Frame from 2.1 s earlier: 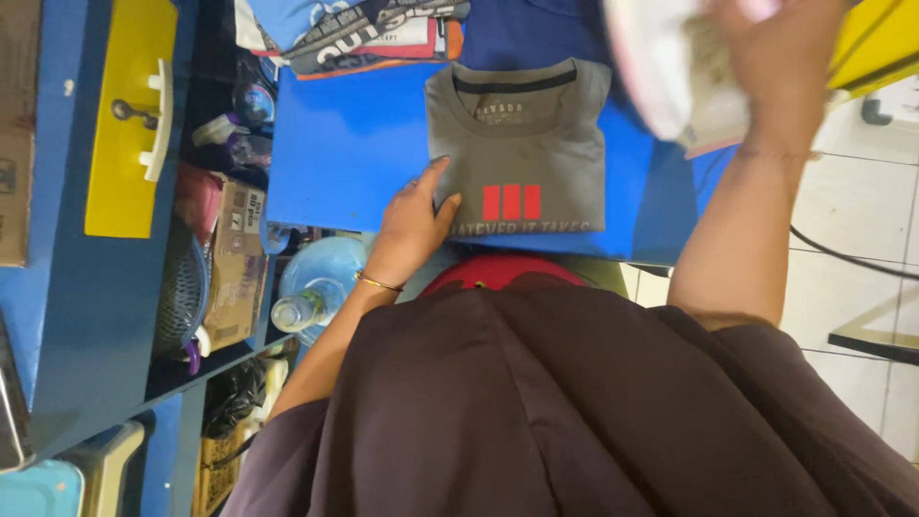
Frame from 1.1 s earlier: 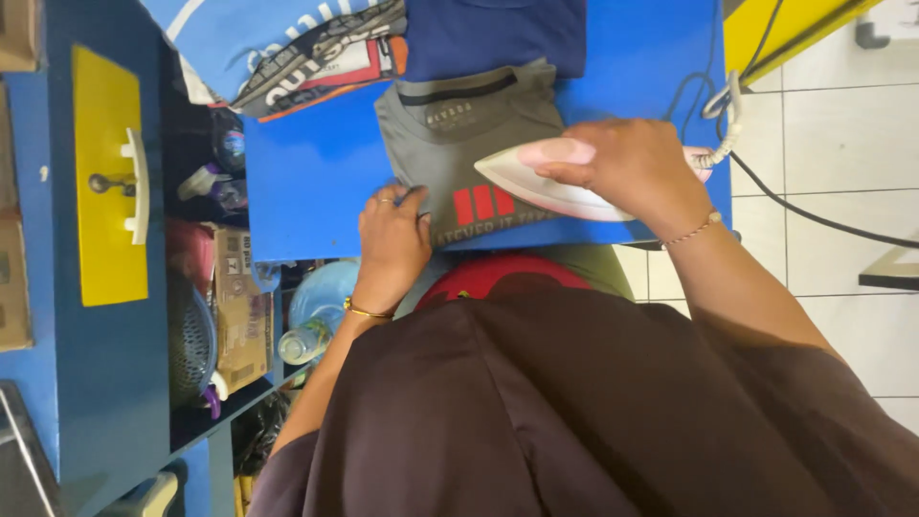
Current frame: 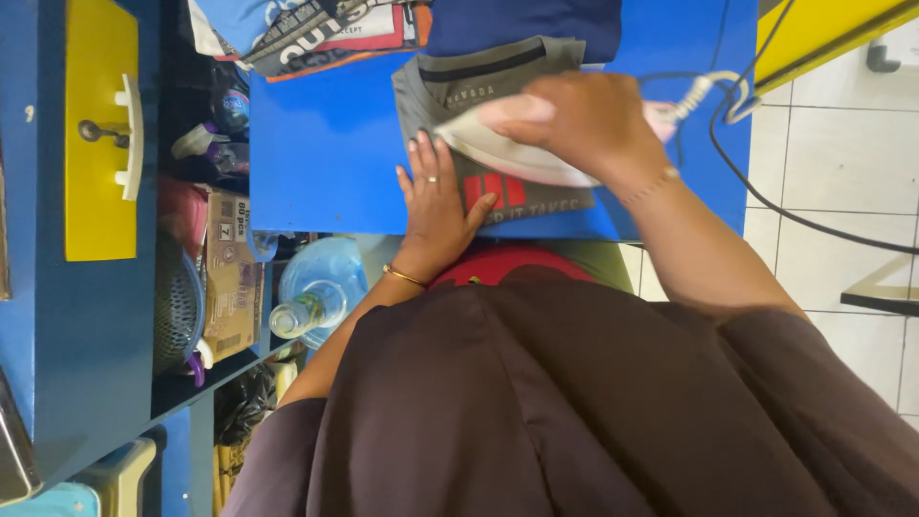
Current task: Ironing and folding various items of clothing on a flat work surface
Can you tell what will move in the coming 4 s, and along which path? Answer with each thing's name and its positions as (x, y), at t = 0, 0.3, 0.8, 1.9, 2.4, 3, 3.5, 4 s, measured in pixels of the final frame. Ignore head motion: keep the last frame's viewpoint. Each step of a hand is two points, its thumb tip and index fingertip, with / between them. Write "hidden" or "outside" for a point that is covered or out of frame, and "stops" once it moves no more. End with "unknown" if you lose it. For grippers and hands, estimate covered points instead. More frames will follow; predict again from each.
pink and white iron: (538, 141) (539, 137) (705, 129) (721, 59) stops
grey T-shirt with red bars: (491, 132) (491, 132) (491, 132) (512, 160) outside outside outside (524, 3)
left hand: (494, 193)/(442, 141) (493, 195)/(433, 138) (433, 176)/(397, 128) (444, 178)/(446, 136) outside (456, 11)/outside (464, 32)/outside (455, 28)/outside
right hand: (503, 130)/(539, 116) (503, 127)/(549, 125) (682, 89)/(714, 99) (548, 188)/(553, 138) outside (588, 1)/outside (595, 6)/outside (589, 15)/outside

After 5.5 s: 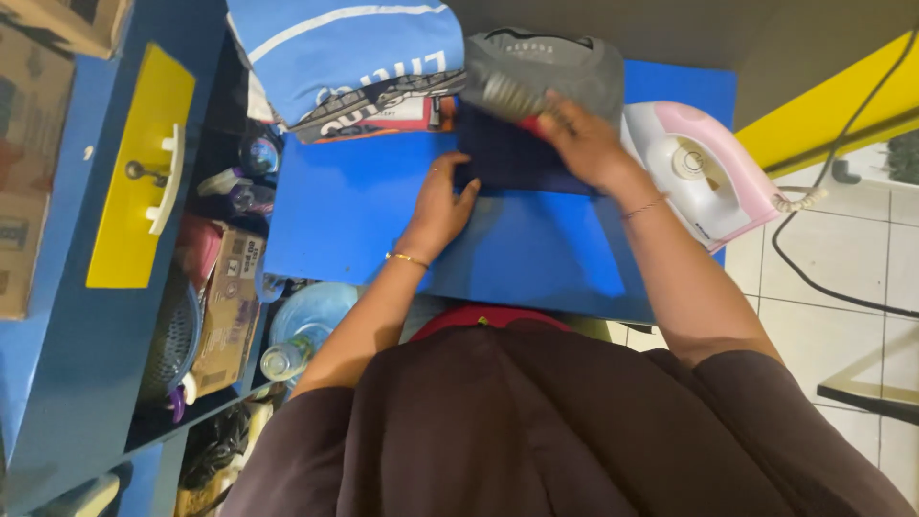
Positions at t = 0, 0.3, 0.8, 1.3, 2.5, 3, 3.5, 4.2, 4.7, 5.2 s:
grey T-shirt with red bars: (543, 79) (534, 107) (539, 105) (541, 109) (544, 101) stops
light blue shirt with white stripe: (345, 46) (345, 46) (345, 46) (345, 46) (345, 46) (345, 46) (345, 46) outside (524, 205) (486, 228)
left hand: (479, 181)/(463, 152) (479, 181)/(466, 156) (459, 175)/(467, 161) (460, 164)/(464, 161) (465, 162)/(461, 142) (462, 154)/(459, 130) (406, 90)/(380, 10) outside (499, 288)/(513, 256) (493, 197)/(490, 173)
right hand: (540, 122)/(539, 106) (509, 185)/(497, 156) (499, 183)/(504, 137) (505, 151)/(519, 107) (508, 163)/(527, 114) (512, 144)/(532, 100) (516, 147)/(536, 102) (550, 148)/(507, 140) (534, 169)/(501, 152) (486, 253)/(485, 189)

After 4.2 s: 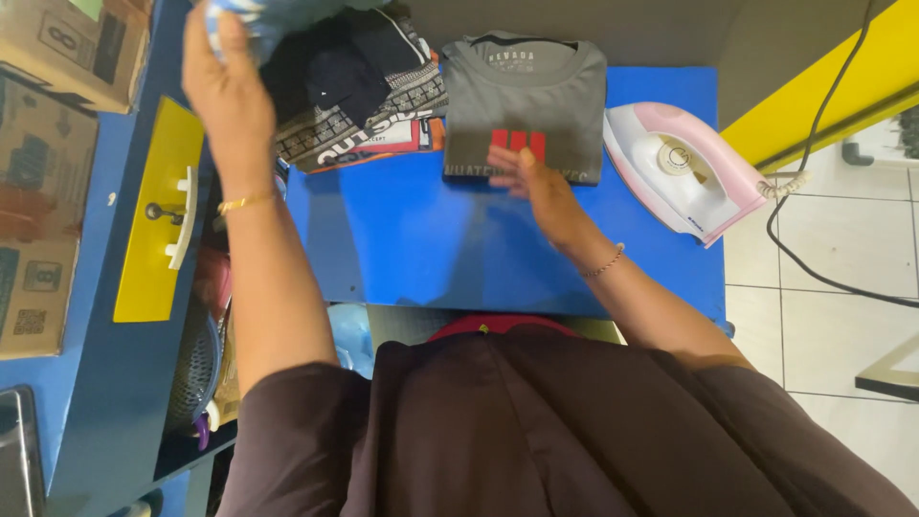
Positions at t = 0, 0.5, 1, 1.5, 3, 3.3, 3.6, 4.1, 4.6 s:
light blue shirt with white stripe: (273, 17) (511, 210) (475, 234) (494, 225) (501, 211) (504, 206) (519, 165) (514, 211) (493, 169)
left hand: (230, 24)/(242, 14) (492, 290)/(504, 259) (477, 203)/(476, 183) (471, 199)/(486, 179) (475, 187)/(452, 151) (482, 215)/(450, 157) (480, 240)/(460, 188) (496, 235)/(403, 130) (453, 128)/(436, 120)
right hand: (527, 153)/(490, 150) (516, 174)/(486, 162) (474, 257)/(469, 196) (499, 246)/(494, 186) (524, 200)/(517, 180) (546, 190)/(524, 182) (591, 90)/(587, 73) (479, 124)/(461, 129) (595, 193)/(611, 169)

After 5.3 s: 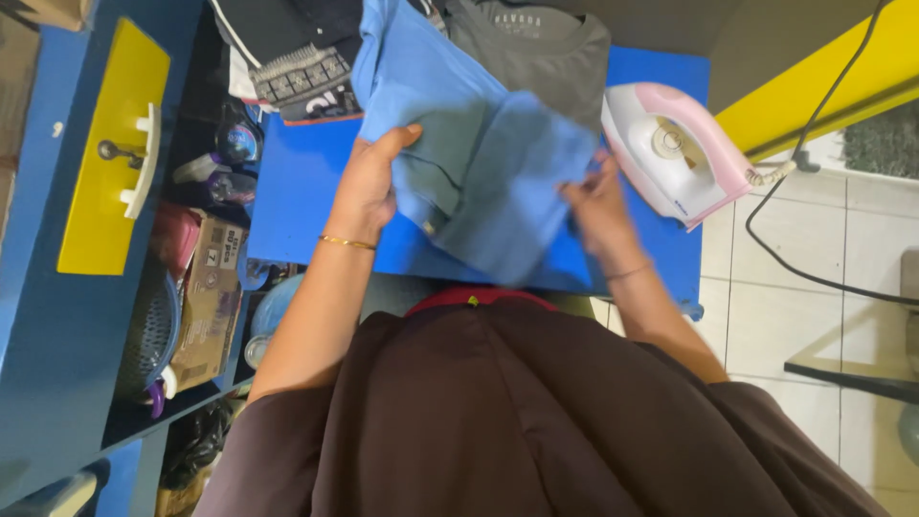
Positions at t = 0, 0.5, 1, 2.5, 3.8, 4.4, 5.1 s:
light blue shirt with white stripe: (474, 151) (479, 208) (476, 199) (478, 203) (471, 209) stops
left hand: (419, 130)/(409, 110) (370, 225)/(328, 182) (471, 203)/(464, 168) (472, 205)/(463, 169) (473, 210)/(464, 172) (472, 211)/(468, 174) (489, 246)/(499, 204)
right hand: (555, 182)/(586, 151) (576, 200)/(610, 151) (501, 195)/(514, 154) (532, 195)/(541, 191) (484, 217)/(487, 181) (494, 144)/(504, 129) (493, 145)/(490, 133)

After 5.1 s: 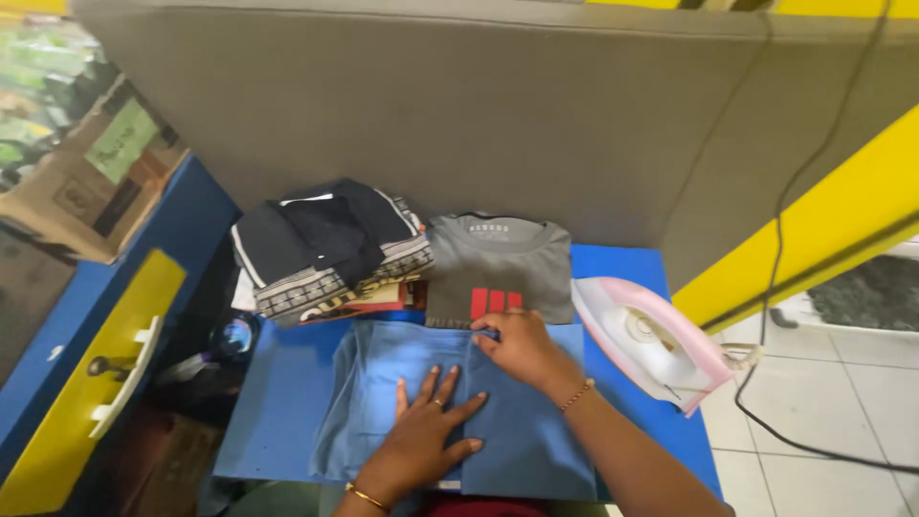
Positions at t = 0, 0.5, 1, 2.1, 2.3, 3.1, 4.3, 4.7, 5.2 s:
left hand: (479, 444)/(487, 394) (481, 461)/(485, 396) (476, 471)/(483, 412) (474, 461)/(480, 388) (477, 462)/(480, 391) (477, 461)/(480, 392) (481, 449)/(476, 395) stops
right hand: (476, 335)/(473, 323) (466, 328)/(459, 311) (465, 324)/(455, 299) (503, 409)/(506, 370) (557, 370)/(566, 340) (506, 417)/(513, 375) (495, 415)/(505, 370) (516, 429)/(528, 380) (475, 403)/(487, 358)

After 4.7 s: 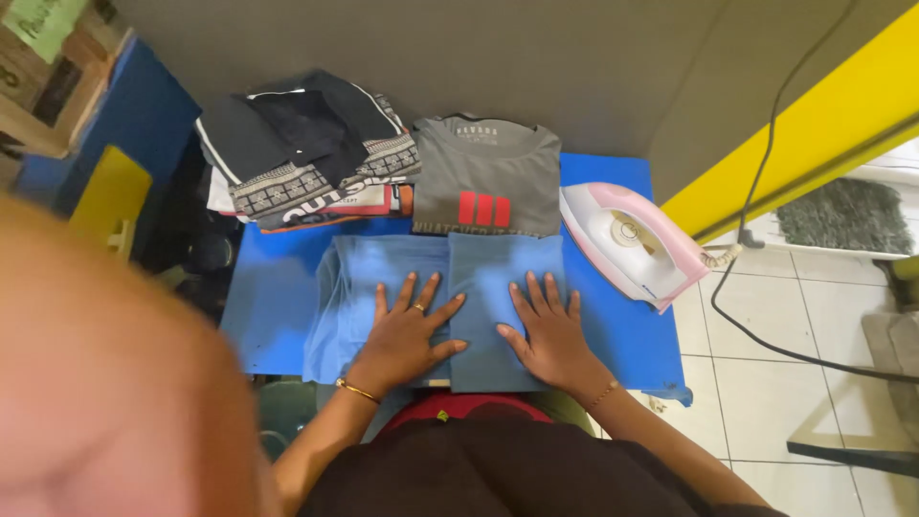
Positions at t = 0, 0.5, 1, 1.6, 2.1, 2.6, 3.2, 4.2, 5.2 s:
pink and white iron: (632, 241) (632, 241) (632, 241) (632, 241) (628, 237) (541, 288) (554, 289) (526, 283) (565, 337)
left hand: (466, 344)/(462, 298) (466, 345)/(460, 301) (466, 345)/(461, 297) (465, 344)/(460, 297) (463, 343)/(458, 296) (464, 345)/(458, 298) (463, 345)/(457, 298) (461, 346)/(445, 308) (440, 335)/(455, 298)
right hand: (499, 328)/(512, 285) (461, 306)/(471, 266) (492, 317)/(503, 276) (565, 238)/(578, 211) (610, 198)/(635, 197) (514, 274)/(529, 253) (520, 271)/(539, 251) (492, 269)/(510, 253) (539, 337)/(552, 305)

